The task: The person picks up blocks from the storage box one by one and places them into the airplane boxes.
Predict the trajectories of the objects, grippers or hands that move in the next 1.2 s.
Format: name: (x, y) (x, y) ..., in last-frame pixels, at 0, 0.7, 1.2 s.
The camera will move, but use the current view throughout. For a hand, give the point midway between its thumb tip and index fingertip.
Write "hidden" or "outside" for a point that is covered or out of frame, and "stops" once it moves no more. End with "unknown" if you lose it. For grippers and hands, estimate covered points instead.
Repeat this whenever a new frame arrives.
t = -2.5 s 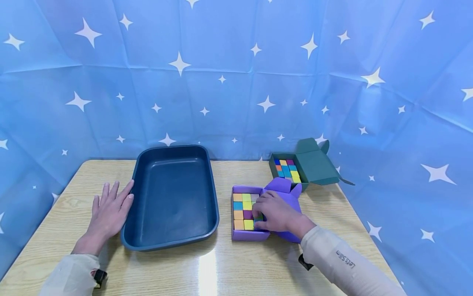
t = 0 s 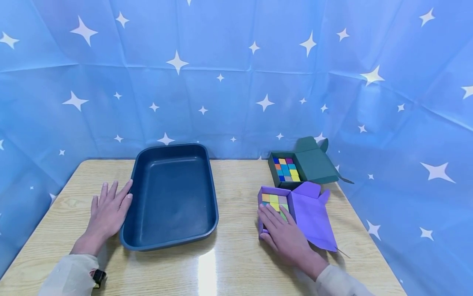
purple cardboard box: (293, 215) (307, 211) (315, 208)
right hand: (265, 223) (281, 218) (293, 217)

